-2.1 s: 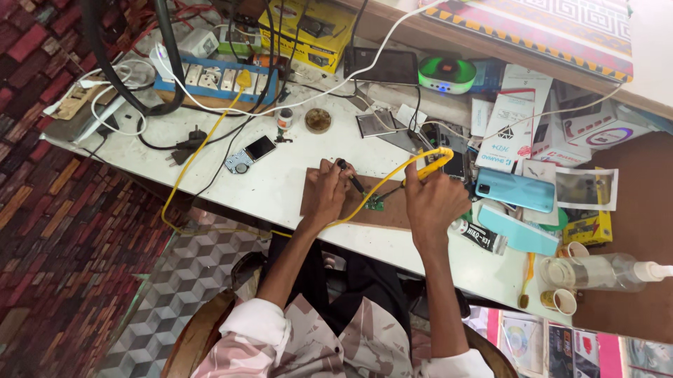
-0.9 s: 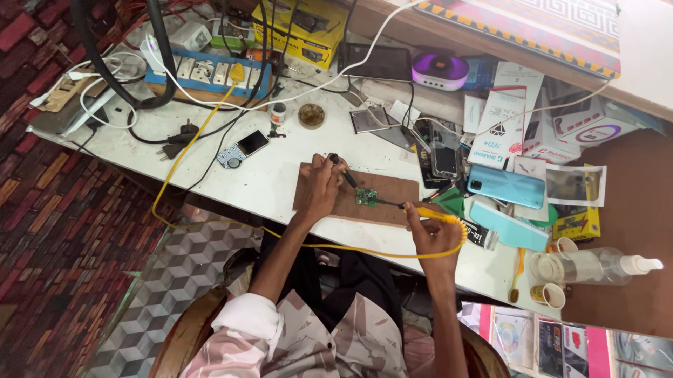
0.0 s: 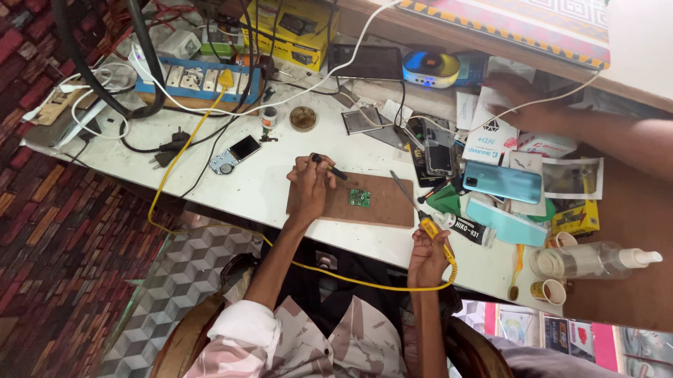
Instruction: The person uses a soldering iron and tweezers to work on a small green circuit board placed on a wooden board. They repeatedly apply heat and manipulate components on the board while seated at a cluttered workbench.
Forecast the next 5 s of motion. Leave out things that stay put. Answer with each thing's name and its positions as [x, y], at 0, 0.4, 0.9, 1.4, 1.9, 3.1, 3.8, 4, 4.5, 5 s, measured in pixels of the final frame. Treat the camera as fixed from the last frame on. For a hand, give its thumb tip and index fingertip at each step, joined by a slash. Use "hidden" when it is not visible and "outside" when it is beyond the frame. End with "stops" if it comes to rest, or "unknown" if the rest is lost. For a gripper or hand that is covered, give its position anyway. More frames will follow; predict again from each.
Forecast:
yellow soldering iron: [427, 224] [432, 216] [420, 211] [409, 215] [417, 215] [432, 220] [435, 223] [435, 223] [432, 192] [410, 178]
brown wooden board: [351, 197] [351, 197] [351, 197] [351, 197] [351, 197] [351, 197] [351, 197] [351, 197] [368, 211] [366, 204]
right hand: [448, 234]/[430, 223] [451, 232]/[435, 215] [436, 220]/[423, 207] [417, 220]/[412, 208] [422, 224]/[417, 210] [456, 232]/[435, 219] [458, 232]/[436, 223] [455, 231]/[442, 220] [446, 197]/[437, 184] [425, 182]/[412, 168]

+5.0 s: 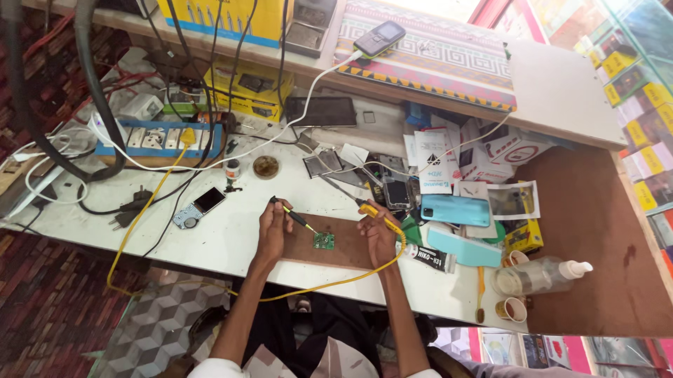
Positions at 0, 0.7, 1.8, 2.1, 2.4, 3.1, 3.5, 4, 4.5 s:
yellow soldering iron: [369, 210] [368, 208] [351, 185] [340, 178] [366, 169] [365, 188] [359, 189] stops
small green circuit board: [324, 242] [324, 242] [324, 242] [324, 242] [324, 242] [318, 232] [318, 233] [312, 239] [311, 236]
right hand: [382, 213]/[370, 201] [380, 211]/[368, 199] [358, 186]/[361, 183] [348, 176]/[349, 176] [381, 175]/[375, 175] [377, 190]/[377, 192] [369, 190]/[370, 192] [364, 191]/[366, 193] [362, 191]/[363, 192]

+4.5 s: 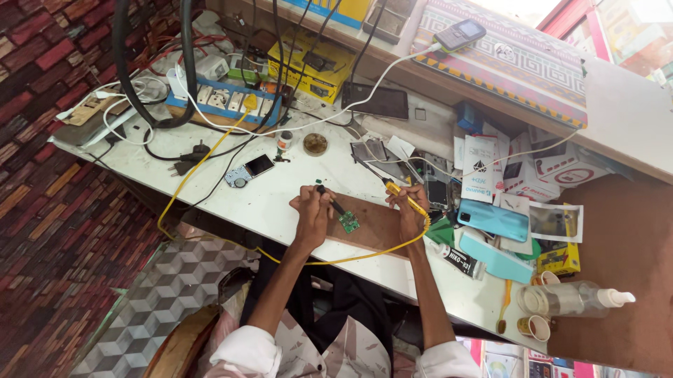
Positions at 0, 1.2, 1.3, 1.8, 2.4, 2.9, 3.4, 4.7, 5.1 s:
yellow soldering iron: [393, 188] [393, 187] [394, 185] [398, 187] [389, 190] [390, 189] [394, 191] [362, 167] [351, 170]
black precision screwdriver: [334, 205] [326, 203] [321, 199] [331, 205] [325, 202] [316, 204] [328, 203] [312, 207] [315, 207]
left hand: [326, 193]/[331, 198] [318, 200]/[318, 191] [314, 197]/[315, 193] [322, 198]/[327, 196] [317, 198]/[323, 198] [309, 198]/[312, 198] [318, 195]/[326, 200] [303, 201]/[309, 205] [306, 201]/[311, 205]
right hand: [402, 190]/[402, 192] [401, 191]/[403, 191] [402, 192]/[404, 191] [406, 189]/[406, 191] [399, 192]/[398, 194] [399, 192]/[399, 194] [406, 193]/[403, 195] [364, 170]/[367, 168] [351, 174]/[355, 171]

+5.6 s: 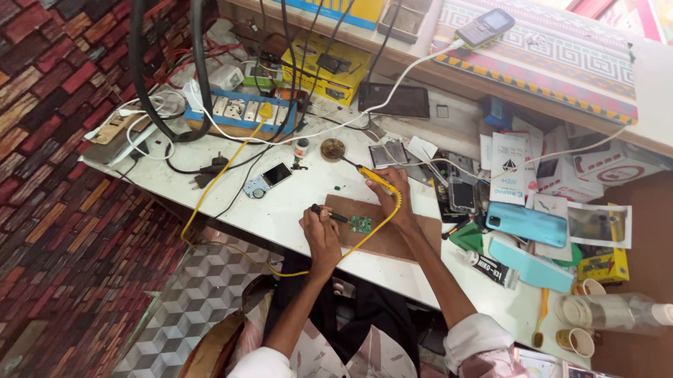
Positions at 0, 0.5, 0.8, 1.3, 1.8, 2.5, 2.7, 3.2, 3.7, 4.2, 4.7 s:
yellow soldering iron: [368, 174] [365, 174] [368, 173] [432, 220] [434, 241] [434, 237] [429, 238] [421, 238] [423, 238] [423, 239] [428, 243]
left hand: [324, 210]/[331, 213] [327, 212]/[334, 216] [329, 213]/[334, 216] [327, 211]/[332, 217] [333, 201]/[341, 206] [333, 195]/[337, 200] [334, 196]/[337, 199] [334, 196]/[338, 199] [335, 197]/[338, 200] stops
right hand: [368, 182]/[373, 173] [363, 183]/[370, 173] [368, 180]/[372, 170] [447, 233]/[437, 215] [454, 241]/[441, 239] [454, 232]/[440, 235] [449, 232]/[433, 236] [439, 232]/[424, 240] [442, 233]/[427, 238] [442, 234]/[427, 238] [448, 238]/[432, 242]

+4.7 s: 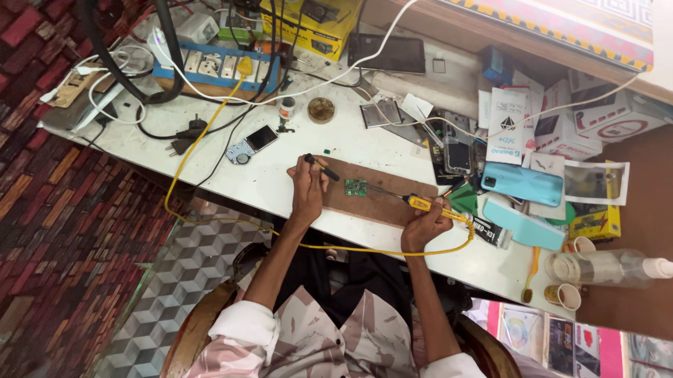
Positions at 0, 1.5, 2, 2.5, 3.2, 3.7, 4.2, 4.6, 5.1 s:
yellow soldering iron: [420, 204] [418, 197] [407, 188] [395, 187] [396, 186] [396, 190] stops
right hand: [440, 198]/[424, 202] [438, 193]/[424, 206] [421, 179]/[420, 193] [402, 173]/[407, 192] [393, 174]/[400, 188] [392, 176]/[398, 192] stops

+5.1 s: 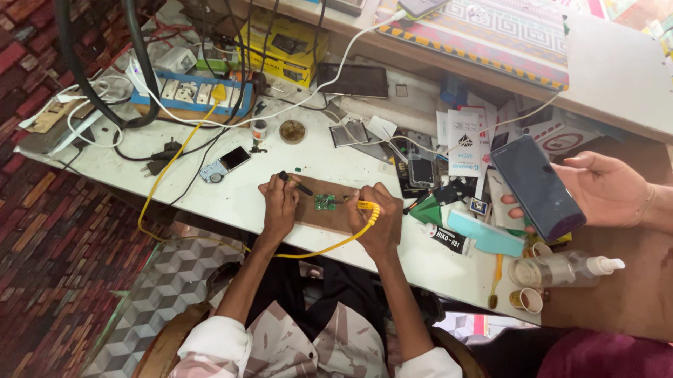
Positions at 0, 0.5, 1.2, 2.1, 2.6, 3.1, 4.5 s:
yellow soldering iron: [362, 205] [359, 203] [358, 204] [362, 205] [363, 207] [368, 206] [375, 212]
right hand: [356, 192]/[362, 208] [355, 191]/[361, 205] [353, 191]/[360, 206] [358, 192]/[365, 209] [359, 194]/[365, 211] [378, 195]/[381, 212] [392, 209]/[385, 219]

